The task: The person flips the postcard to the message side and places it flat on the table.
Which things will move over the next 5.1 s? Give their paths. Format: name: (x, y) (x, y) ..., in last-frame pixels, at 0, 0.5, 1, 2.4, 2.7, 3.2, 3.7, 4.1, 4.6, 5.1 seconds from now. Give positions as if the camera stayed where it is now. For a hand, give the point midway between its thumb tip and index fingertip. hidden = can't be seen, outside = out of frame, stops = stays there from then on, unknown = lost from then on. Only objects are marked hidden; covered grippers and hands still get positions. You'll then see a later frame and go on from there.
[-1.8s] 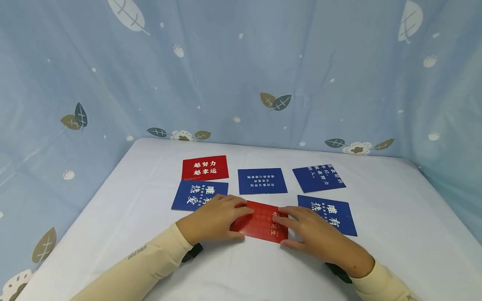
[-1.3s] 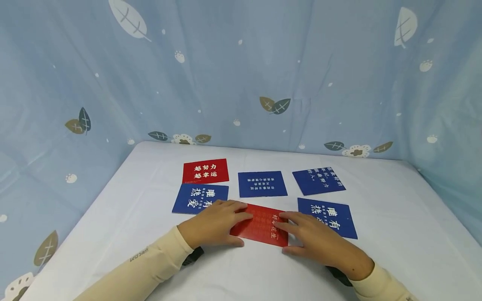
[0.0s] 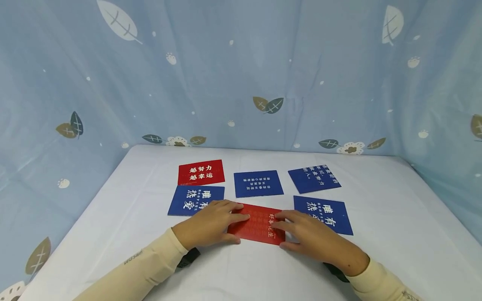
red postcard with small text and white back: (258, 224) (258, 223) (259, 225) (257, 220) (259, 220) (260, 220) (260, 216) stops
left hand: (242, 233) (243, 233) (243, 233) (242, 231) (241, 230) (238, 226) (237, 220) (239, 217) (239, 214) (242, 209)
right hand: (275, 240) (274, 237) (274, 238) (278, 231) (278, 232) (280, 229) (278, 222) (279, 223) (281, 218) (281, 209)

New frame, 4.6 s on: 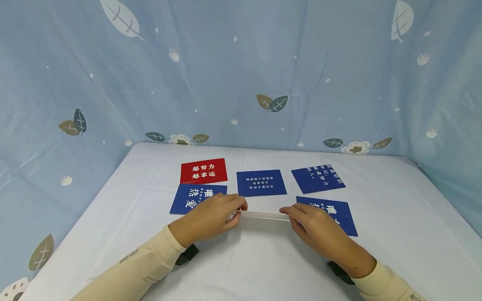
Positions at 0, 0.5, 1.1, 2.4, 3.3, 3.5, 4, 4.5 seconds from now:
left hand: (241, 214) (245, 209) (246, 211) (241, 221) (240, 225) (242, 228) (242, 229) (249, 227)
right hand: (284, 218) (284, 209) (284, 215) (280, 231) (289, 225) (298, 227) (317, 224) (319, 225)

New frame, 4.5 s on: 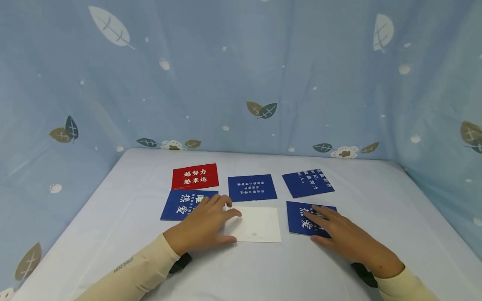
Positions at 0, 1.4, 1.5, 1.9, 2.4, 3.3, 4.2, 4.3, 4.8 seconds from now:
left hand: (239, 232) (294, 232) (293, 232) (294, 230) (294, 228) (296, 229) (299, 227) (299, 228) (300, 230)
right hand: (308, 229) (308, 228) (309, 228) (312, 233) (328, 233) (337, 227) stops

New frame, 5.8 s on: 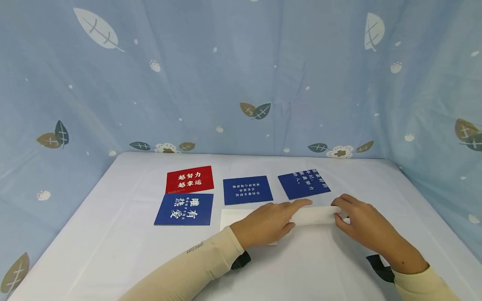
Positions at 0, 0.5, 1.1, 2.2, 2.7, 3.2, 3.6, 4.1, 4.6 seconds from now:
blue postcard with four large characters: (315, 216) (314, 215) (316, 218) (309, 224) stops
left hand: (303, 216) (300, 214) (297, 220) (288, 232) (287, 234) (287, 233) (288, 232) (294, 199) (290, 198)
right hand: (333, 214) (332, 208) (328, 210) (317, 224) (317, 202) (309, 188) (308, 190) (309, 191) (312, 193)

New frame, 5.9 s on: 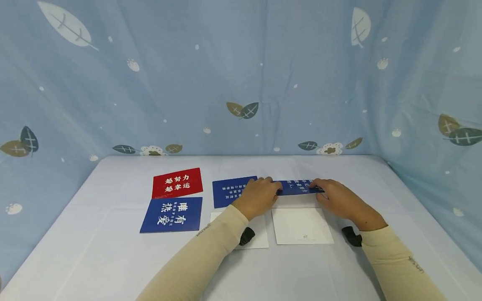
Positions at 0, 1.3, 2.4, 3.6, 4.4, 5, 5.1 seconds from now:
left hand: (279, 196) (279, 185) (279, 184) (278, 178) (277, 189) (275, 195) (275, 196)
right hand: (313, 192) (318, 186) (319, 185) (319, 175) (315, 189) (307, 199) (305, 201)

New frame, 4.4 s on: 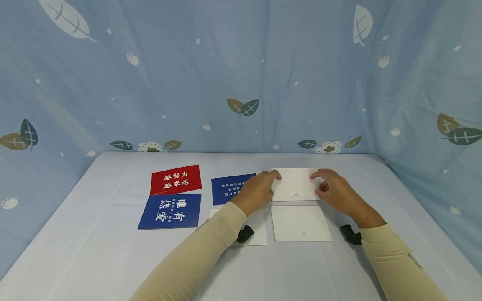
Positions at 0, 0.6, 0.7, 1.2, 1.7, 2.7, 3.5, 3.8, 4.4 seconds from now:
left hand: (276, 187) (274, 192) (274, 194) (275, 194) (264, 184) (226, 198) stops
right hand: (314, 186) (306, 197) (304, 199) (294, 206) (294, 206) (261, 193) (252, 203) unknown

